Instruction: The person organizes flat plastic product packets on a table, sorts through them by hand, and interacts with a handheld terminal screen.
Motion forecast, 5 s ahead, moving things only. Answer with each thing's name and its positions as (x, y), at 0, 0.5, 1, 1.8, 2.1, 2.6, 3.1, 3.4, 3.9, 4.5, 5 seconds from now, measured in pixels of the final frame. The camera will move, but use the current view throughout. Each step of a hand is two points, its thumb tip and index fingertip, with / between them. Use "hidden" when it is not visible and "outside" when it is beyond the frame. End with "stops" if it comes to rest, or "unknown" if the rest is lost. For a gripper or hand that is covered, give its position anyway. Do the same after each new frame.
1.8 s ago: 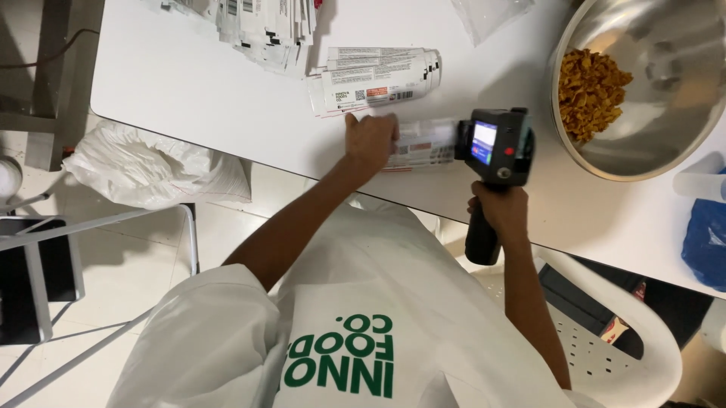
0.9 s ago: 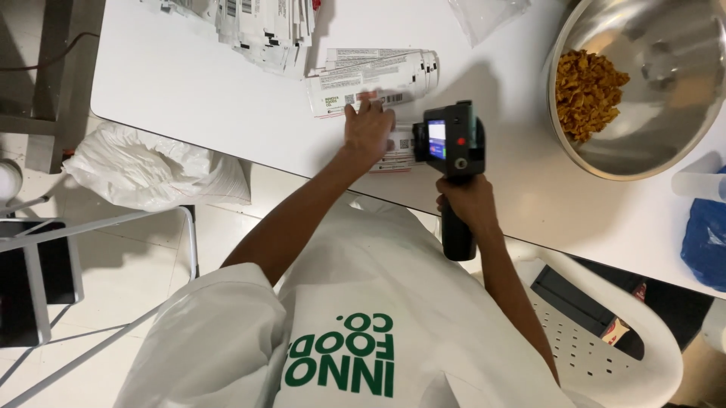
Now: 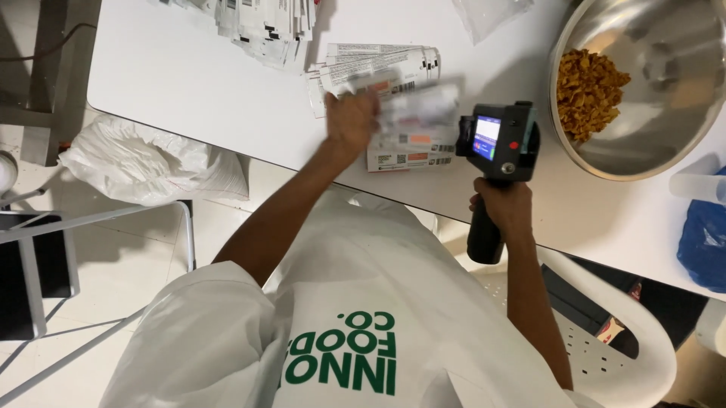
black handheld printer with screen: (499, 147) (477, 143) (477, 139) (497, 160) (458, 153) (455, 157) (500, 156) (452, 151) (463, 155) (454, 162) (472, 162)
flat white packet: (411, 110) (374, 84) (374, 84) hidden hidden hidden hidden hidden hidden hidden hidden
flat white packet: hidden (409, 132) (412, 128) (380, 85) hidden hidden hidden hidden hidden hidden hidden
flat white packet: hidden hidden hidden (416, 129) (369, 94) hidden hidden hidden hidden hidden hidden
flat white packet: hidden hidden hidden hidden hidden (406, 127) (370, 92) hidden hidden hidden hidden
flat white packet: hidden hidden hidden hidden hidden hidden (416, 142) (367, 94) hidden hidden hidden
flat white packet: hidden hidden hidden hidden hidden hidden hidden (400, 151) (374, 99) hidden hidden
flat white packet: hidden hidden hidden hidden hidden hidden hidden hidden hidden (404, 147) (383, 97)
left hand: (377, 126)/(372, 123) (390, 146)/(390, 142) (393, 136)/(393, 127) (380, 143)/(378, 136) (390, 152)/(390, 139) (393, 155)/(389, 138) (388, 148)/(392, 146) (391, 151)/(389, 135) (398, 156)/(391, 130) (393, 159)/(389, 137) (375, 139)/(369, 118)
right hand: (471, 189)/(477, 190) (451, 185)/(455, 189) (453, 182)/(456, 185) (466, 196)/(467, 204) (443, 193)/(445, 198) (442, 198)/(442, 202) (472, 195)/(474, 195) (438, 191)/(441, 191) (449, 198)/(452, 200) (445, 203)/(447, 206) (452, 200)/(455, 206)

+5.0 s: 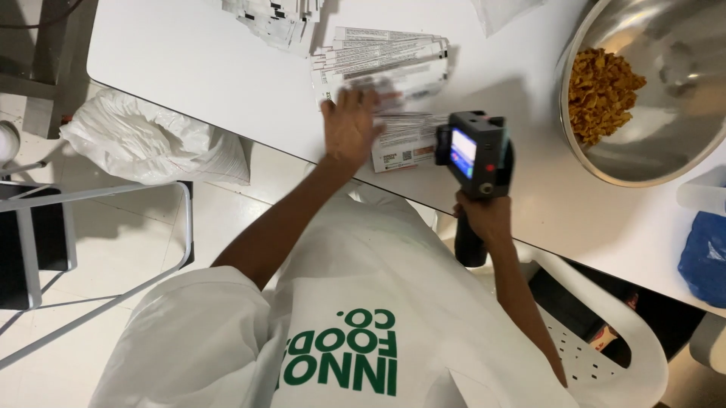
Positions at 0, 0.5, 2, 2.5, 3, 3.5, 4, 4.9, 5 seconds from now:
black handheld printer with screen: (478, 159) (500, 162) (471, 159) (458, 158) (471, 158) (499, 161) (509, 163) (507, 170) (508, 170)
flat white packet: (413, 145) (418, 114) hidden hidden hidden hidden hidden hidden hidden
flat white packet: hidden hidden hidden (410, 143) (411, 98) (394, 121) (394, 121) (413, 109) (402, 74)
flat white packet: hidden hidden hidden (381, 85) (381, 85) (388, 86) (384, 33) (377, 30) (377, 30)
left hand: (381, 129)/(375, 107) (382, 138)/(379, 135) (389, 144)/(392, 144) (392, 153)/(391, 140) (381, 128)/(379, 118) (362, 102)/(361, 74) (354, 46)/(347, 42) (378, 125)/(384, 109) (357, 82)/(374, 83)
right hand: (454, 197)/(457, 202) (471, 198)/(472, 201) (456, 196)/(457, 199) (447, 195)/(448, 201) (452, 195)/(455, 198) (475, 202)/(478, 193) (481, 202)/(483, 193) (475, 206)/(478, 199) (482, 210)/(485, 201)

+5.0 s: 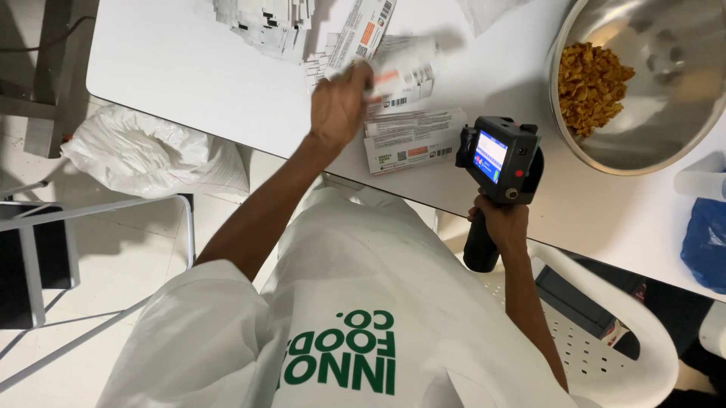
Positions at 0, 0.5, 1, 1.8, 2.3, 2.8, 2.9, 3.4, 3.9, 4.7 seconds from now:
black handheld printer with screen: (501, 163) (501, 166) (504, 162) (474, 156) (456, 148) (449, 149) (461, 150) (450, 149) (449, 147) (476, 151)
flat white packet: (391, 74) (375, 24) (350, 19) stops
flat white packet: (414, 141) (414, 141) (414, 141) (413, 129) (368, 75) hidden hidden hidden hidden hidden
left hand: (348, 83)/(365, 84) (376, 56)/(351, 10) (410, 185)/(428, 113) (392, 141)/(391, 135) (386, 134)/(389, 118) (385, 144)/(387, 127) (385, 142)/(386, 133) (381, 136)/(384, 123) (384, 139)/(384, 123) (383, 145)/(384, 145)
right hand: (478, 204)/(480, 195) (479, 208)/(481, 198) (472, 200)/(474, 191) (448, 191)/(451, 196) (435, 184)/(437, 191) (430, 188)/(431, 193) (438, 187)/(439, 194) (429, 187)/(429, 194) (429, 185)/(431, 192) (450, 188)/(451, 195)

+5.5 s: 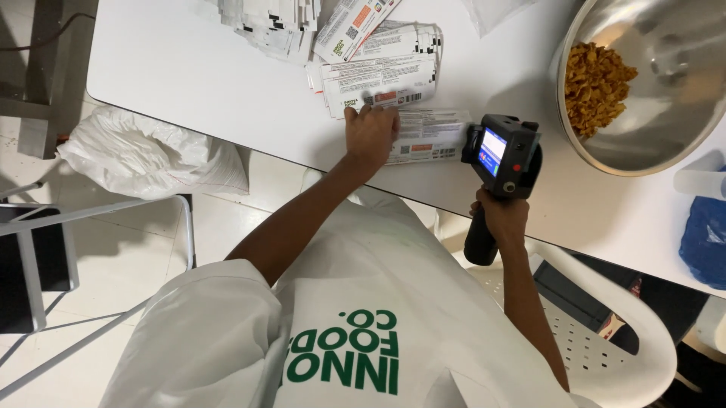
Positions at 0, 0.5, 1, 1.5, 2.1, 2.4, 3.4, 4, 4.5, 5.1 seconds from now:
black handheld printer with screen: (505, 159) (462, 155) (455, 157) (455, 157) (454, 158) (497, 157) (473, 154) (482, 155) (471, 150) (480, 153)
flat white packet: hidden hidden (406, 139) (382, 82) hidden hidden hidden hidden hidden hidden
flat white packet: hidden hidden hidden hidden (407, 136) (425, 124) hidden hidden hidden hidden
left hand: (393, 137)/(392, 131) (386, 143)/(388, 132) (388, 144)/(388, 129) (390, 130)/(388, 110) (399, 145)/(394, 122) (382, 120)/(381, 120) (389, 139)/(389, 135) (390, 140)/(392, 138) (390, 134)/(390, 133) (391, 142)/(393, 143)
right hand: (473, 194)/(474, 199) (445, 192)/(447, 197) (439, 195)/(442, 201) (437, 196)/(440, 199) (439, 197)/(439, 199) (465, 193)/(468, 195) (452, 191)/(454, 196) (459, 191)/(459, 197) (452, 187)/(453, 193) (458, 189)/(459, 194)

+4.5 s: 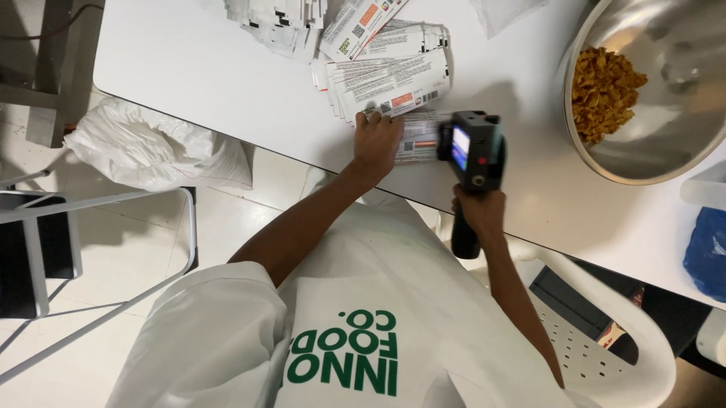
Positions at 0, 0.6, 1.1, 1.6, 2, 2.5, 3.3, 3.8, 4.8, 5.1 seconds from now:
black handheld printer with screen: (474, 154) (484, 157) (475, 153) (468, 156) (465, 155) (480, 158) (468, 154) (457, 156) (507, 158) (492, 157)
flat white packet: hidden hidden hidden hidden (414, 139) (402, 91) hidden hidden hidden hidden
flat white packet: hidden hidden hidden hidden hidden hidden hidden hidden (429, 137) (407, 90)
left hand: (394, 135)/(394, 134) (394, 143)/(396, 144) (393, 136)/(397, 133) (393, 133)/(397, 134) (402, 150)/(396, 118) (380, 129)/(381, 111) (392, 136)/(395, 134) (394, 151)/(392, 133) (395, 144)/(392, 134) (379, 105)/(372, 83)
right hand: (454, 190)/(455, 197) (460, 193)/(461, 197) (454, 190)/(456, 195) (450, 193)/(451, 199) (446, 194)/(449, 197) (458, 195)/(459, 201) (451, 191)/(453, 195) (444, 194)/(449, 198) (477, 194)/(482, 195) (469, 192)/(476, 190)

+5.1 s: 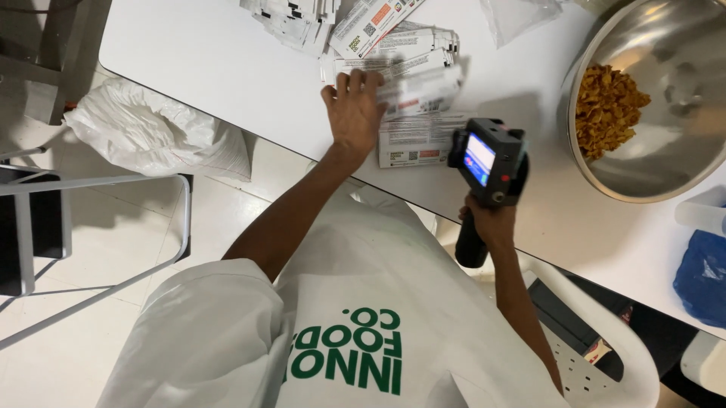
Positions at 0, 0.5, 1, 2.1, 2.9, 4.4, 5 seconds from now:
black handheld printer with screen: (492, 165) (508, 164) (493, 161) (495, 159) (508, 171) (466, 166) (459, 168)
flat white packet: (413, 93) (399, 87) hidden hidden hidden hidden hidden
flat white packet: (420, 142) (431, 134) (396, 91) hidden hidden hidden hidden
flat white packet: hidden hidden hidden hidden hidden (405, 84) (397, 66)
flat white packet: hidden hidden hidden hidden hidden (406, 139) (397, 91)
left hand: (384, 106)/(379, 83) (391, 146)/(392, 145) (390, 143)/(396, 144) (395, 143)/(395, 145) (379, 133)/(380, 129) (387, 121)/(385, 84) (393, 140)/(391, 114)
right hand: (467, 198)/(475, 197) (469, 197)/(476, 198) (459, 197)/(469, 197) (469, 193)/(470, 198) (475, 205)/(477, 210) (441, 203)/(442, 204) (434, 204)/(434, 208)

